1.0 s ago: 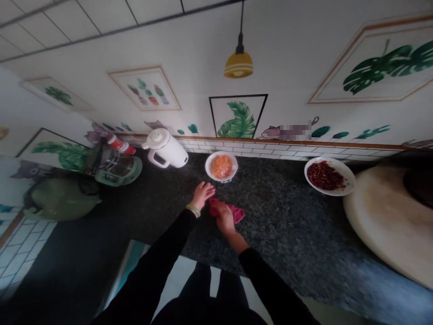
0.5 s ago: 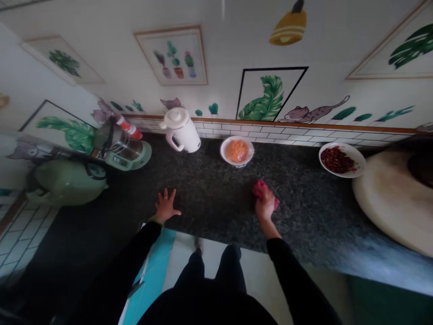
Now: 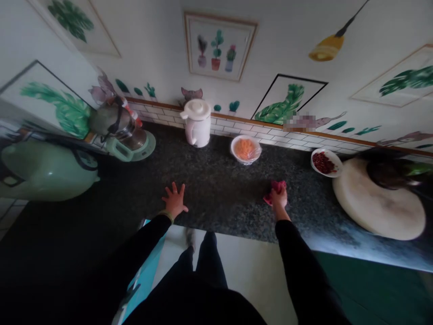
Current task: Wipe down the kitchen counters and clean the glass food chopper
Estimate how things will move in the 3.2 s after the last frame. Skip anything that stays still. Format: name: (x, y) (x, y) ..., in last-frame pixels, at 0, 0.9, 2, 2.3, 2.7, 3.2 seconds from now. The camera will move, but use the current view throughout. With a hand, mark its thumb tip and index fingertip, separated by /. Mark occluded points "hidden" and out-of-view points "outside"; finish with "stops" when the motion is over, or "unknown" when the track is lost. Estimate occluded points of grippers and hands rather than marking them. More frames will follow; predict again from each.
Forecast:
pink cleaning cloth: (275, 191) (214, 177) (209, 178) (210, 180) (209, 179) (161, 128)
white electric kettle: (197, 123) (197, 123) (197, 124) (196, 121) (165, 142) (128, 162)
left hand: (187, 210)/(184, 184) (188, 213)/(185, 186) (196, 143)/(190, 139) (196, 126)/(193, 136) (155, 154)/(153, 168) (123, 177)/(122, 193)
right hand: (272, 189)/(275, 178) (215, 184)/(207, 176) (209, 187)/(202, 174) (209, 190)/(202, 176) (209, 186)/(203, 175) (165, 135)/(158, 126)

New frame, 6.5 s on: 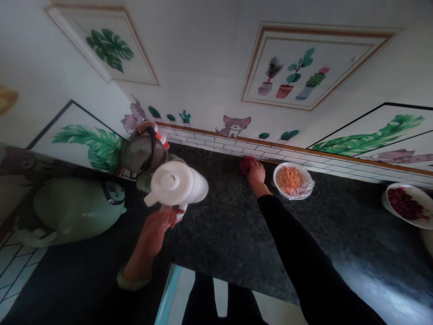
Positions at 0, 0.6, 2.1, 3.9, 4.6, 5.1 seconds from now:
pink cleaning cloth: (248, 166) (236, 193) (154, 216) hidden (230, 246) (228, 243)
glass chopper with green base: (147, 162) (147, 162) (147, 162) (147, 162) (159, 175) (155, 197)
round glass chopper lid: (139, 152) (139, 152) (139, 152) (139, 152) (146, 165) (143, 189)
black power cord: (152, 144) (152, 144) (152, 144) (152, 144) (157, 163) (149, 190)
right hand: (250, 167)/(248, 161) (238, 199)/(234, 194) (159, 217)/(152, 218) unknown

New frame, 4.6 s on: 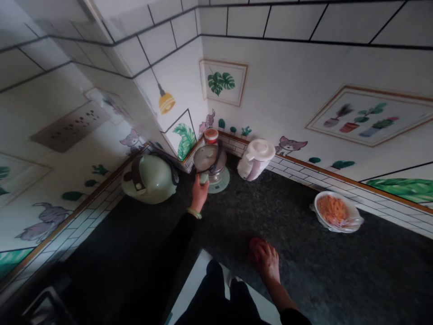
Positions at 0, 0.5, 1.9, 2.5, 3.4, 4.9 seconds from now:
pink cleaning cloth: (257, 251) (256, 248) (255, 246) (255, 246) (293, 253) (317, 274)
glass chopper with green base: (212, 169) (214, 183) stops
round glass chopper lid: (207, 158) (212, 174) (213, 175) (203, 163) (261, 227) (266, 225)
black power cord: (218, 158) (221, 174) (189, 161) (195, 160) (202, 158) (202, 158)
left hand: (207, 181)/(201, 171) (210, 195)/(201, 186) (195, 176)/(192, 167) (200, 160)/(196, 154) (259, 229)/(264, 227) (297, 240)/(300, 234)
right hand: (257, 252)/(253, 247) (256, 252)/(252, 246) (255, 251)/(251, 245) (254, 249)/(250, 246) (296, 252)/(297, 247) (341, 279)/(320, 271)

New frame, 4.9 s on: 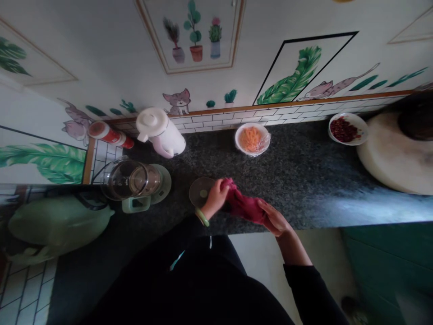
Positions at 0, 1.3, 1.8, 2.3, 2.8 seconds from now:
pink cleaning cloth: (245, 205) (219, 189) (221, 191) (222, 206) (222, 199)
left hand: (228, 188)/(229, 182) (205, 196)/(205, 195) (204, 195)/(206, 194) (205, 195)/(206, 193) (209, 195)/(204, 191)
right hand: (255, 200)/(247, 201) (206, 185)/(202, 185) (213, 186)/(207, 183) (222, 209)/(215, 207) (216, 203)/(212, 196)

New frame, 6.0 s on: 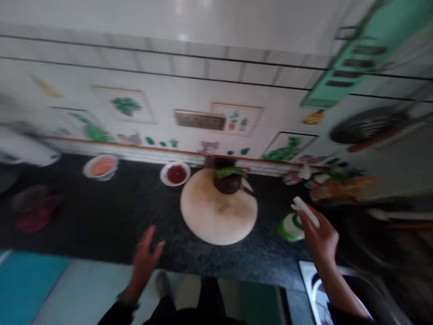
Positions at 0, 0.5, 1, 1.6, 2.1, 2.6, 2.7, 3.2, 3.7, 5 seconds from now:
green and white spray bottle: (295, 223) outside outside (18, 234) outside (7, 227) (9, 229) outside (14, 229) (58, 159)
right hand: (299, 213)/(301, 206) outside outside/(5, 216) (11, 222)/(27, 219) (2, 217)/(18, 215) (24, 203)/(26, 212) (26, 205)/(27, 214) (1, 216)/(19, 212) (22, 209)/(29, 213) (43, 191)/(55, 184)

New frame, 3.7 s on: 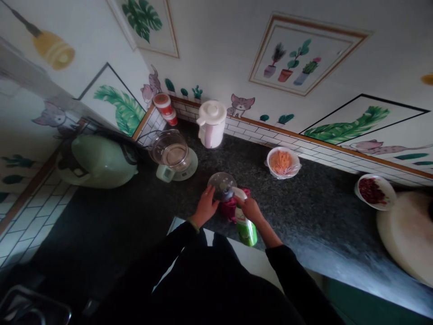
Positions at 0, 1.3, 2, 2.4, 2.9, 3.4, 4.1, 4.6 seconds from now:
pink cleaning cloth: (231, 207) (231, 207) (233, 188) (227, 177) (231, 186) (232, 186) (226, 180) (227, 180)
green and white spray bottle: (245, 221) (255, 142) stops
left hand: (217, 201)/(216, 188) (224, 190)/(223, 183) (221, 187)/(221, 185) (220, 188)/(220, 181) (220, 186)/(218, 174) (222, 186)/(216, 172) stops
right hand: (234, 197)/(235, 200) (246, 181)/(251, 172) (235, 204)/(234, 194) (229, 183)/(223, 179) (233, 190)/(229, 185) (232, 187)/(228, 181) (226, 180)/(219, 176) (228, 180)/(221, 175)

